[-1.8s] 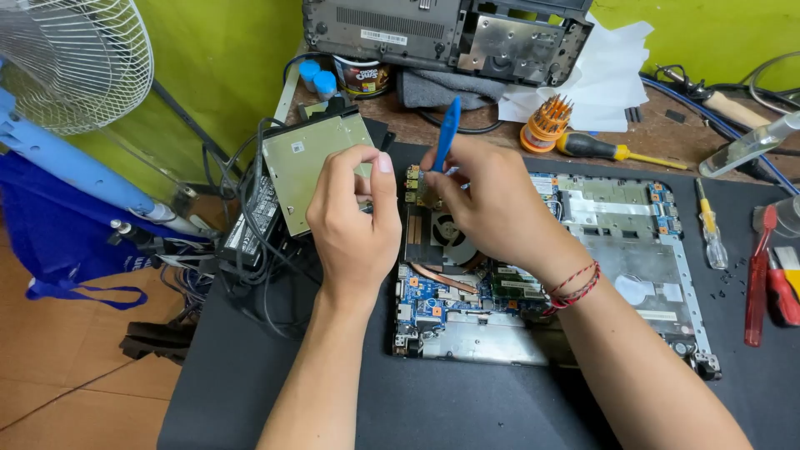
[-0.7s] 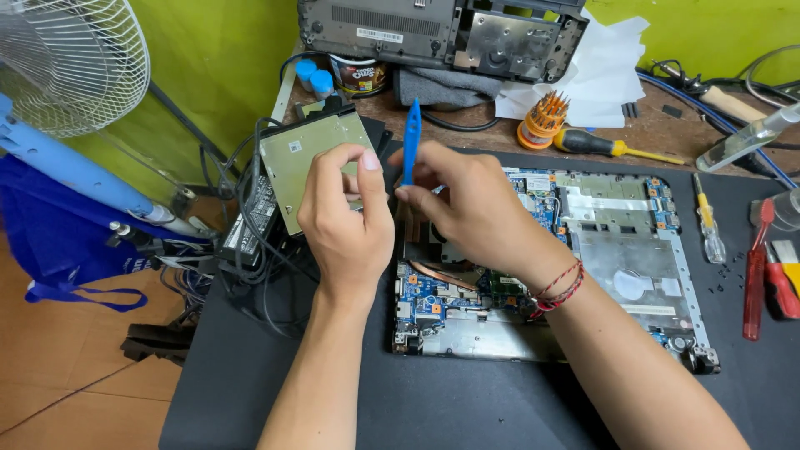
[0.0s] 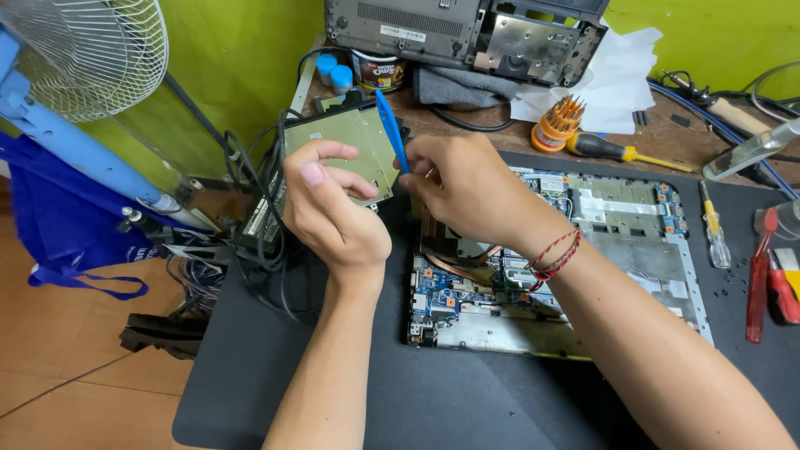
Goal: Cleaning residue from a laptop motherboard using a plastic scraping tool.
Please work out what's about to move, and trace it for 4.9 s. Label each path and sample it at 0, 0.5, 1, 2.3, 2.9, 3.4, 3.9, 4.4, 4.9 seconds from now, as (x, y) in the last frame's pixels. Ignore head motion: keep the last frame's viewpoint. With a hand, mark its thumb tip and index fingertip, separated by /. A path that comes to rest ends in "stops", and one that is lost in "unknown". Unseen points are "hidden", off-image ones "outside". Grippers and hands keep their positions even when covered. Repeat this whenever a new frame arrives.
small blue plastic brush tool: (395, 138) (386, 149) (389, 134) (379, 168) (388, 159) (382, 172) (374, 185) (376, 177) (379, 177)
left hand: (300, 171)/(346, 155) (309, 166)/(354, 155) (311, 165)/(355, 158) (308, 169)/(347, 167) (304, 172)/(347, 173) (305, 170)/(349, 171) (307, 168)/(350, 169) (302, 169)/(346, 170) (300, 173)/(344, 174)
right hand: (408, 179)/(404, 165) (405, 189)/(399, 177) (400, 174)/(399, 166) (396, 206)/(388, 206) (398, 202)/(396, 198) (396, 211)/(394, 207) (393, 224)/(390, 224) (390, 214)/(388, 213) (389, 214)/(386, 211)

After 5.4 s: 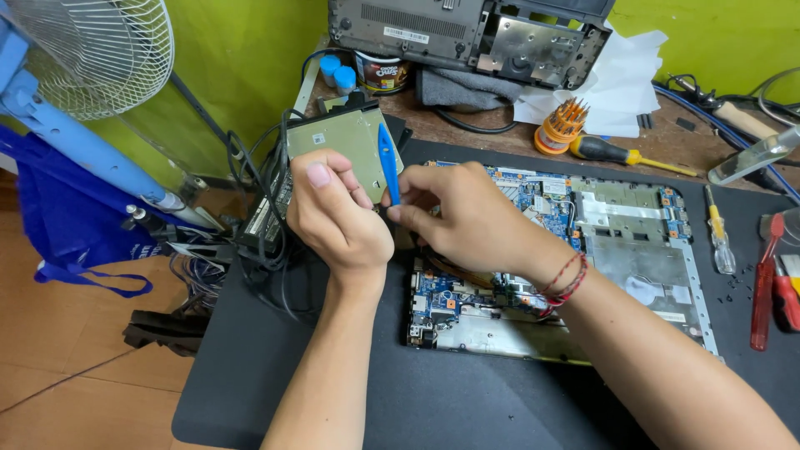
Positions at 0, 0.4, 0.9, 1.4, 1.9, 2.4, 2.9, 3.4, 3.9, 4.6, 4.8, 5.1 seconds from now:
small blue plastic brush tool: (391, 172) (382, 184) (387, 180) (377, 195) (372, 199) (367, 202) (366, 196) (376, 183) (387, 176) (391, 173) (394, 161) (396, 165)
left hand: (302, 172)/(351, 173) (303, 173)/(350, 172) (308, 169)/(354, 175) (307, 169)/(350, 171) (300, 168)/(343, 169) (302, 167)/(341, 168) (301, 163)/(329, 155) stops
right hand: (395, 210)/(395, 210) (392, 218)/(390, 219) (393, 216)/(394, 217) (394, 222)/(390, 226) (393, 225)/(385, 228) (388, 226)/(379, 228) (389, 223)/(381, 225) (390, 217)/(383, 212) (392, 207)/(388, 206) (404, 200)/(396, 198) (395, 189)/(388, 188) (406, 192)/(400, 188)

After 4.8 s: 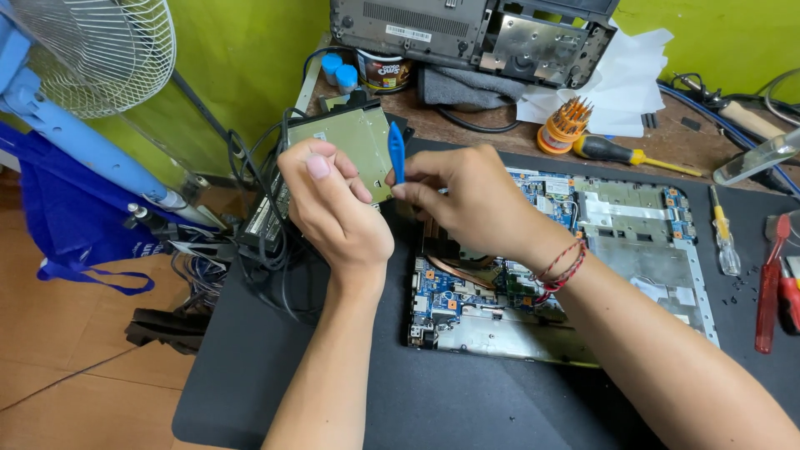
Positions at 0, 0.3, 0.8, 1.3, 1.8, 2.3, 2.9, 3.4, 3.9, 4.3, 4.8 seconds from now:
small blue plastic brush tool: (399, 160) (400, 164) (395, 166) (403, 152) (401, 151) (408, 150) (392, 148) (386, 173) (383, 176) (399, 168) (435, 139)
left hand: (304, 163)/(333, 152) (306, 162)/(336, 153) (308, 162)/(335, 154) (310, 162)/(337, 154) (310, 162)/(337, 154) (311, 162)/(338, 154) (309, 162)/(336, 154) (310, 163)/(336, 153) (308, 166)/(338, 156) (306, 164)/(337, 154) (316, 160)/(346, 165)
right hand: (400, 189)/(392, 187) (410, 192)/(404, 188) (404, 194)/(398, 188) (410, 183)/(401, 178) (406, 186)/(399, 181) (412, 190)/(405, 185) (404, 184)/(401, 179) (404, 208)/(400, 204) (397, 216)/(392, 215) (405, 202)/(396, 195) (428, 170)/(417, 140)

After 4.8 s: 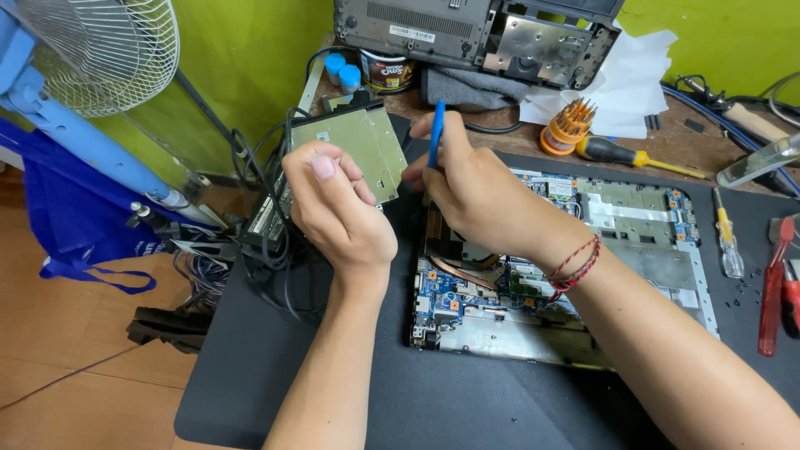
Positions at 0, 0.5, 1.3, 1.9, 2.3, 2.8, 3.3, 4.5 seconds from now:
small blue plastic brush tool: (435, 140) (414, 160) (408, 189) (421, 174) (411, 191) (422, 174) (416, 189) (485, 260)
left hand: (315, 161)/(345, 166) (311, 160)/(343, 167) (310, 159)/(340, 164) (310, 159)/(342, 167) (311, 161)/(343, 168) (312, 159)/(344, 167) (311, 163)/(340, 168) (353, 162)/(376, 176)
right hand: (428, 171)/(417, 140) (422, 182)/(407, 175) (405, 219)/(389, 198) (410, 202)/(400, 187) (407, 219)/(393, 206) (416, 203)/(408, 193) (409, 221)/(410, 214) (467, 294)/(459, 286)

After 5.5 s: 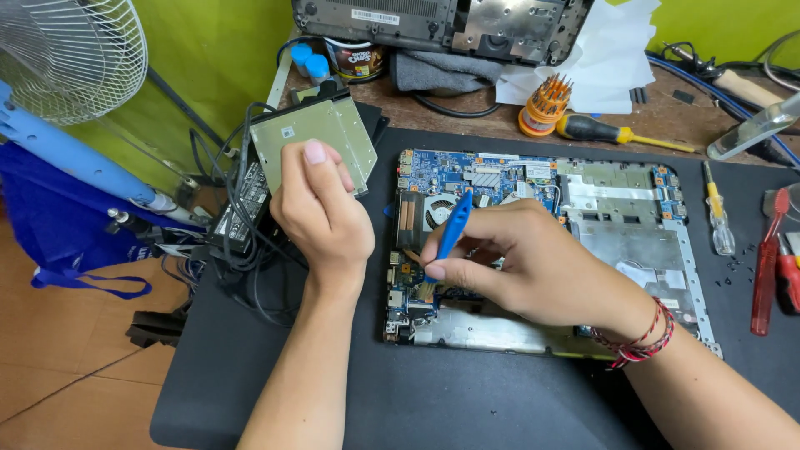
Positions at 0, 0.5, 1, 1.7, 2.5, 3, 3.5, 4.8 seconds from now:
small blue plastic brush tool: (450, 238) (444, 217) (435, 227) (416, 246) (416, 236) (362, 224) (364, 228) (379, 237)
left hand: (306, 153)/(338, 173) (304, 153)/(337, 173) (302, 154)/(335, 174) (299, 153)/(332, 173) (293, 155)/(328, 171) (272, 153)/(313, 171) (259, 157)/(302, 170) (297, 130)/(406, 121)
right hand: (429, 272)/(431, 268) (424, 238)/(419, 231) (419, 244)/(414, 243) (401, 269)/(393, 268) (400, 264)/(397, 258) (363, 251)/(407, 249) (356, 252)/(377, 261) (370, 263)/(383, 275)

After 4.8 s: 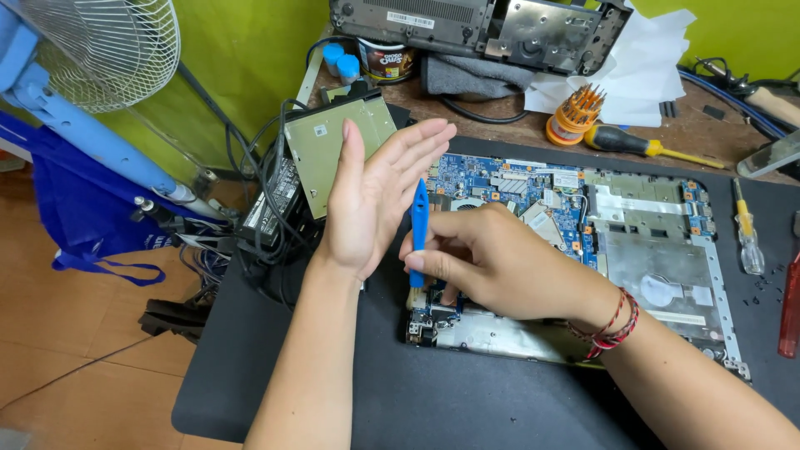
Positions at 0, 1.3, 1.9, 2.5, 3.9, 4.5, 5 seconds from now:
small blue plastic brush tool: (419, 238) (421, 223) (419, 231) (421, 235) (402, 242) (382, 286) (390, 262)
right hand: (408, 263)/(420, 275) (410, 242)/(443, 252) (411, 255)/(424, 269) (409, 263)/(416, 272) (402, 270)/(420, 272) (397, 301)/(376, 287) (400, 288)/(391, 284)

